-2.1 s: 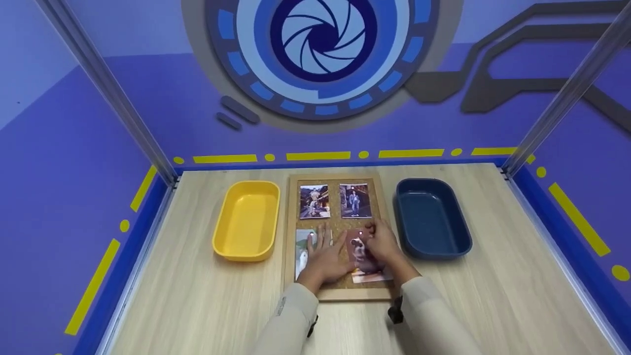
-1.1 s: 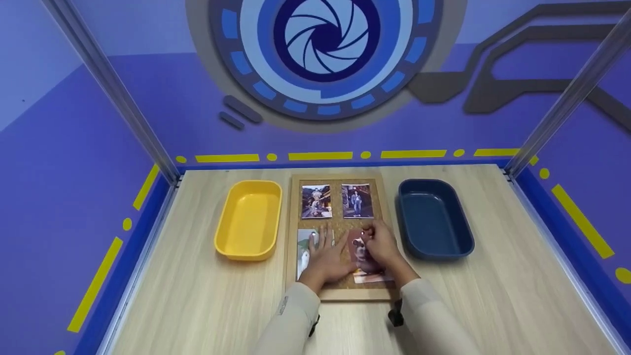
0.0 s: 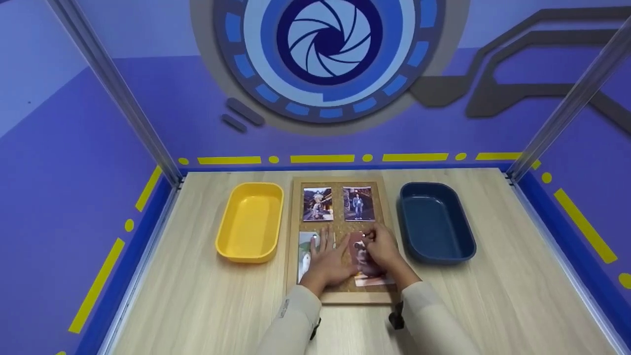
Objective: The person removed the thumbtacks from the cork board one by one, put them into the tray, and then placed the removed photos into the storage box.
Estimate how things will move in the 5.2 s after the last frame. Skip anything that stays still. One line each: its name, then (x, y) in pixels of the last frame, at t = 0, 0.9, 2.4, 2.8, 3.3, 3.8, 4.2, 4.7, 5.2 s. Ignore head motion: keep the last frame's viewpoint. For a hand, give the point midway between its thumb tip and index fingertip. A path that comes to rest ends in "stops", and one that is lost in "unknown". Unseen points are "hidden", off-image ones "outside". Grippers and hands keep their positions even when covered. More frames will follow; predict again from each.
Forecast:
small metal thumbtack: (364, 236) (362, 237) (361, 236) (360, 236) (361, 236) (360, 236) (362, 235) (364, 235) (385, 222)
right hand: (368, 240) (368, 242) (365, 238) (366, 238) (367, 239) (367, 240) (368, 240) (370, 241) (390, 226)

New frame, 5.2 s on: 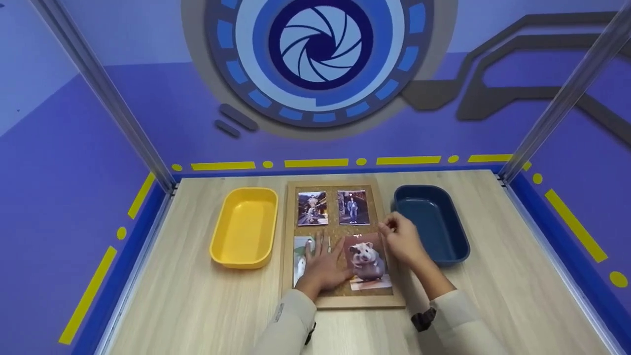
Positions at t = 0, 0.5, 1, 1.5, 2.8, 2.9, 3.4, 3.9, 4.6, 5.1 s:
small metal thumbtack: (380, 225) (405, 226) (416, 231) (416, 239) hidden hidden hidden (412, 238) stops
right hand: (384, 230) (411, 230) (421, 234) (423, 242) (425, 245) (425, 245) (427, 243) (425, 248) (414, 232) (391, 234)

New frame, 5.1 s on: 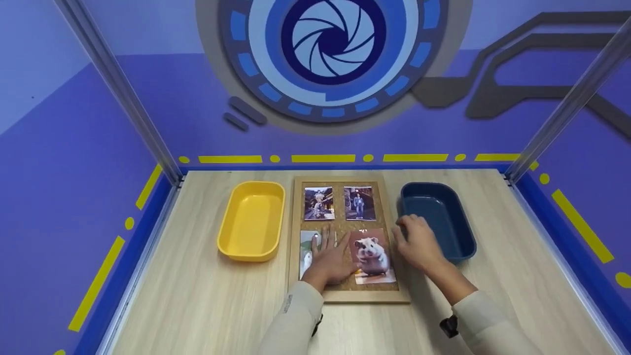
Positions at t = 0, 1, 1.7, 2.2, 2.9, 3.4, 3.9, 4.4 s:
left hand: (359, 249) (357, 250) (357, 250) (355, 248) (355, 246) (355, 247) (352, 245) (343, 231)
right hand: (398, 230) (380, 256) (382, 258) (382, 244) stops

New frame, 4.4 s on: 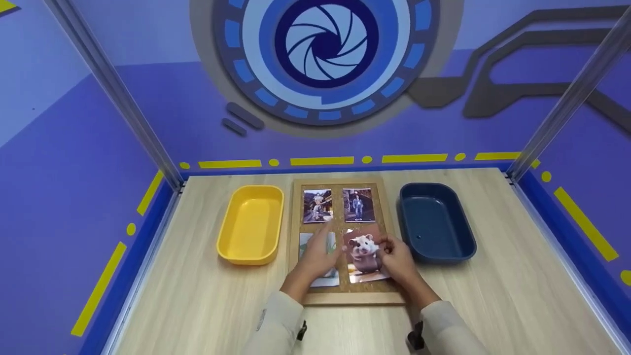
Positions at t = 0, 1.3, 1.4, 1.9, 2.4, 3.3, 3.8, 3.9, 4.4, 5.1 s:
single-hamster photo with reddish-brown background: (365, 255) (366, 255) (366, 255) (366, 254) (367, 254) (368, 253) (368, 252) (368, 252) (368, 252) (355, 241)
left hand: (341, 234) (229, 236) (228, 238) (227, 243) (228, 249) (240, 253) stops
right hand: (380, 251) (380, 251) (381, 251) (381, 251) (381, 251) (383, 250) (383, 249) (383, 249) (382, 249) (371, 239)

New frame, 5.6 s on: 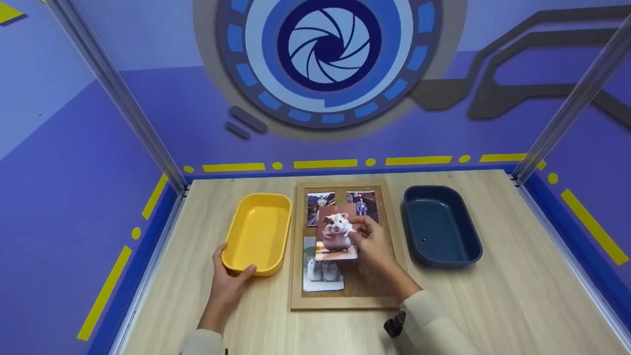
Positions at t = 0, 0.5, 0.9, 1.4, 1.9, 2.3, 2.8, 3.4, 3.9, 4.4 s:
single-hamster photo with reddish-brown background: (336, 233) (307, 225) (286, 226) (271, 231) (268, 234) (266, 237) (260, 240) (256, 244) stops
right hand: (353, 232) (324, 224) (301, 225) (286, 230) (279, 231) (276, 233) (272, 236) (273, 232) (285, 225) (311, 235)

